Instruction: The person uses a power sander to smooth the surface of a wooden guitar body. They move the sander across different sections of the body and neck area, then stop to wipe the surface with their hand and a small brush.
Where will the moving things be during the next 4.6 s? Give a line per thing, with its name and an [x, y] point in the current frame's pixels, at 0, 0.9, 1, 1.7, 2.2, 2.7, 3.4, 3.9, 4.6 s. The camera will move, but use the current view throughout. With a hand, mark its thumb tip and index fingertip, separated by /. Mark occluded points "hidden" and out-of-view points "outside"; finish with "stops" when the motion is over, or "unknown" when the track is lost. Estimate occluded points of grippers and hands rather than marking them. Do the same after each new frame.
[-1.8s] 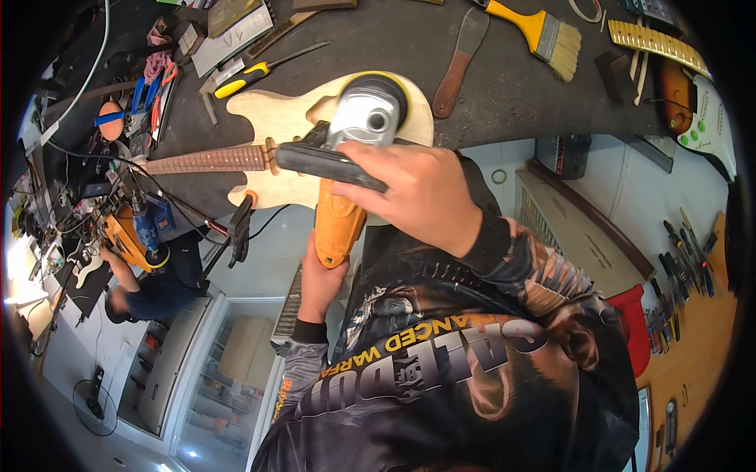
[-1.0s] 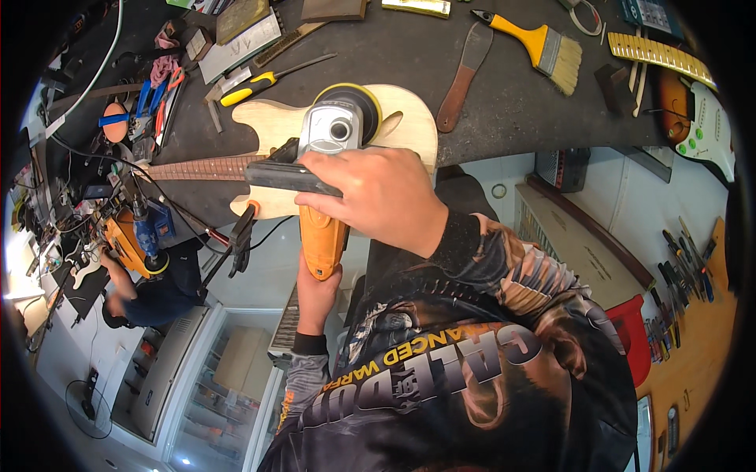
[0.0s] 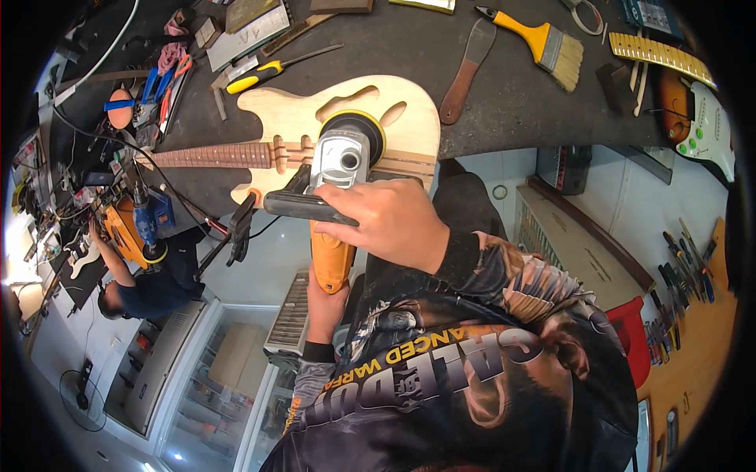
orange and silver power sander: [338, 197] [374, 217] [361, 217] [346, 217] [358, 226] [323, 241] [395, 223] [335, 237] [361, 236]
left hand: [346, 280]/[330, 259] [361, 289]/[345, 263] [358, 292]/[342, 267] [357, 293]/[340, 269] [368, 296]/[350, 274] [366, 302]/[348, 285] [420, 294]/[391, 270] [378, 297]/[359, 282] [396, 299]/[373, 280]
right hand: [327, 231]/[330, 193] [369, 247]/[370, 211] [358, 250]/[358, 215] [340, 252]/[340, 216] [348, 259]/[344, 225] [303, 275]/[298, 249] [387, 254]/[375, 223] [313, 271]/[306, 243] [344, 267]/[328, 238]

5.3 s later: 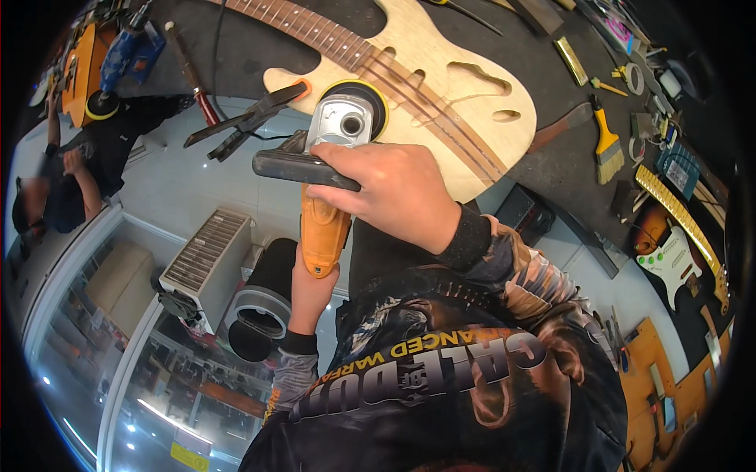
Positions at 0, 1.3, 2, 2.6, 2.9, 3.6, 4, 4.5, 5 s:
orange and silver power sander: [333, 172] [386, 207] [465, 190] [363, 203] [347, 197] [479, 200] [469, 204] [415, 208] [362, 209]
left hand: [338, 262]/[321, 239] [376, 287]/[358, 260] [411, 274]/[390, 232] [341, 279]/[325, 246] [329, 277]/[316, 250] [434, 282]/[410, 245] [440, 286]/[412, 252] [405, 290]/[377, 259] [369, 292]/[345, 263]
right hand: [319, 196]/[325, 157] [394, 238]/[394, 199] [486, 211]/[497, 175] [367, 233]/[373, 195] [344, 232]/[354, 192] [503, 227]/[511, 190] [497, 228]/[500, 190] [426, 238]/[421, 198] [362, 243]/[353, 204]

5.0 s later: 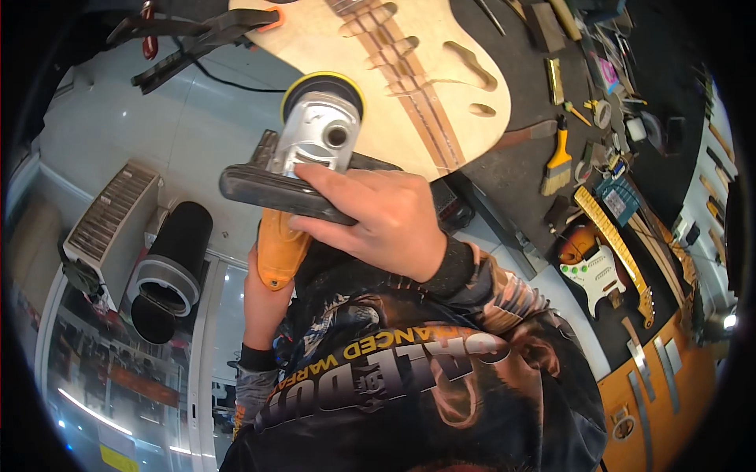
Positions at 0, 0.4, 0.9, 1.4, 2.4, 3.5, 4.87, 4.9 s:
orange and silver power sander: [301, 177] [357, 188] [440, 197] [439, 200] [381, 195] [427, 194] [451, 182] [448, 182]
left hand: [291, 274]/[266, 238] [332, 279]/[305, 244] [404, 279]/[373, 246] [413, 280]/[381, 248] [376, 280]/[341, 249] [401, 277]/[371, 243] [402, 269]/[376, 232] [400, 269]/[374, 232]
right hand: [308, 220]/[308, 168] [380, 231]/[382, 181] [468, 231]/[472, 192] [472, 226]/[473, 187] [405, 226]/[391, 181] [454, 219]/[454, 178] [491, 212]/[505, 174] [490, 212]/[503, 174]

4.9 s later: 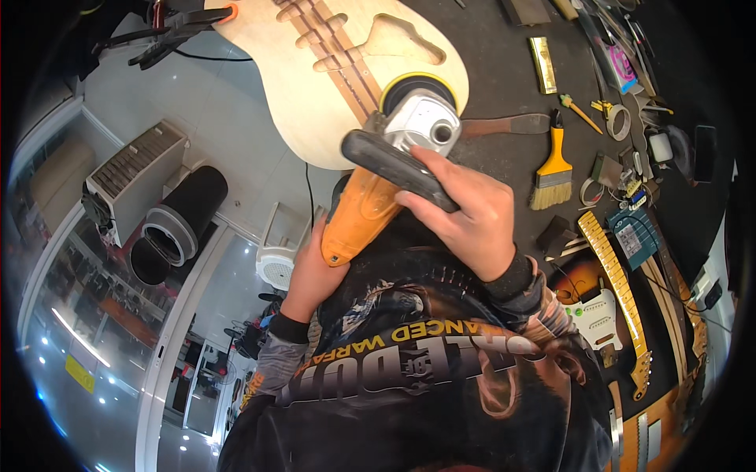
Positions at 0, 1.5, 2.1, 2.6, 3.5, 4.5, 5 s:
orange and silver power sander: [392, 165] [386, 163] [401, 137] [370, 149] [359, 162] [183, 281] [175, 265]
yellow-handled paintbrush: [554, 165] [554, 165] [554, 165] [554, 165] [554, 165] [554, 165] [557, 148]
left hand: [347, 256]/[328, 212] [337, 251]/[323, 211] [346, 237]/[333, 197] [338, 246]/[319, 206] [326, 247]/[310, 209] [163, 259]/[209, 248] [156, 278]/[191, 257]
right hand: [408, 196]/[424, 149] [397, 197]/[411, 149] [420, 159]/[438, 115] [373, 170]/[384, 125] [359, 187]/[370, 148] [191, 323]/[184, 300] [526, 147]/[536, 133]

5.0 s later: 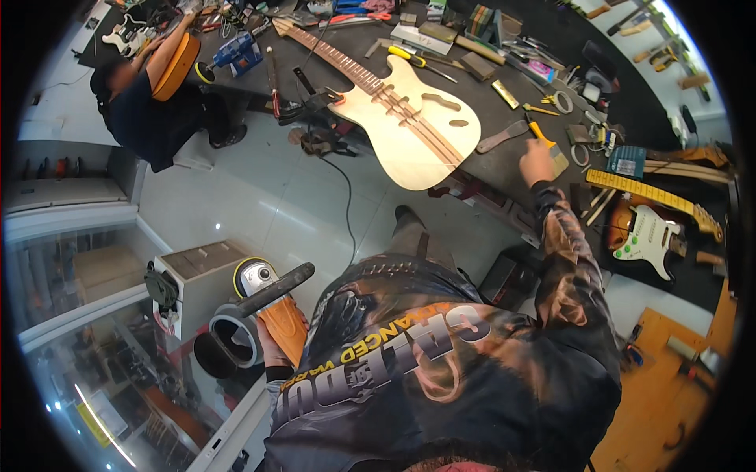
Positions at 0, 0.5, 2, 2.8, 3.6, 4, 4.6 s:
orange and silver power sander: [273, 303] [278, 276] [267, 264] [271, 264] [278, 268] [278, 259] [275, 257]
yellow-handled paintbrush: [546, 144] [563, 155] [349, 148] [402, 173] [527, 167] [350, 163] [374, 153]
left hand: [249, 311]/[291, 299] [255, 287]/[289, 276] [242, 267]/[280, 265] [247, 272]/[284, 270] [256, 269]/[291, 271] [253, 262]/[292, 264] [252, 260]/[289, 263]
right hand: [531, 158]/[532, 146] [555, 150]/[561, 144] [350, 152]/[351, 148] [411, 168]/[412, 166] [524, 165]/[525, 161] [350, 167]/[351, 160] [377, 152]/[379, 148]

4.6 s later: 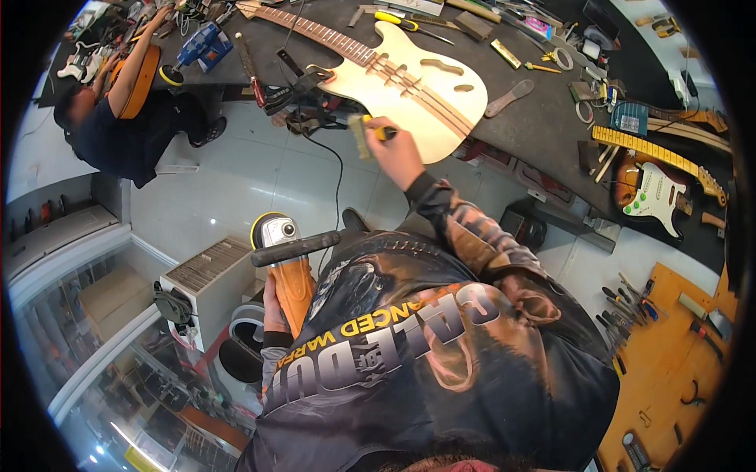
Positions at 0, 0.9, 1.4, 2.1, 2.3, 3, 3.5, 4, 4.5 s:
orange and silver power sander: [286, 262] [344, 237] [374, 208] [365, 166] [368, 163] [418, 163] [461, 161] [455, 164] [415, 172]
yellow-handled paintbrush: [371, 132] [573, 114] [569, 109] stops
left hand: [263, 271]/[302, 264] [311, 244]/[360, 240] [347, 225]/[374, 221] [357, 201]/[347, 194] [361, 199]/[351, 192] [416, 207]/[404, 196] [462, 198]/[452, 190] [461, 199]/[448, 189] [419, 212]/[410, 204]
right hand: [374, 130]/[374, 126] [560, 124]/[573, 119] [381, 212]/[392, 191] [353, 166]/[374, 153] [360, 162]/[378, 151] [420, 159]/[437, 148] [470, 165]/[478, 147] [465, 168]/[469, 147] [415, 176]/[431, 157]

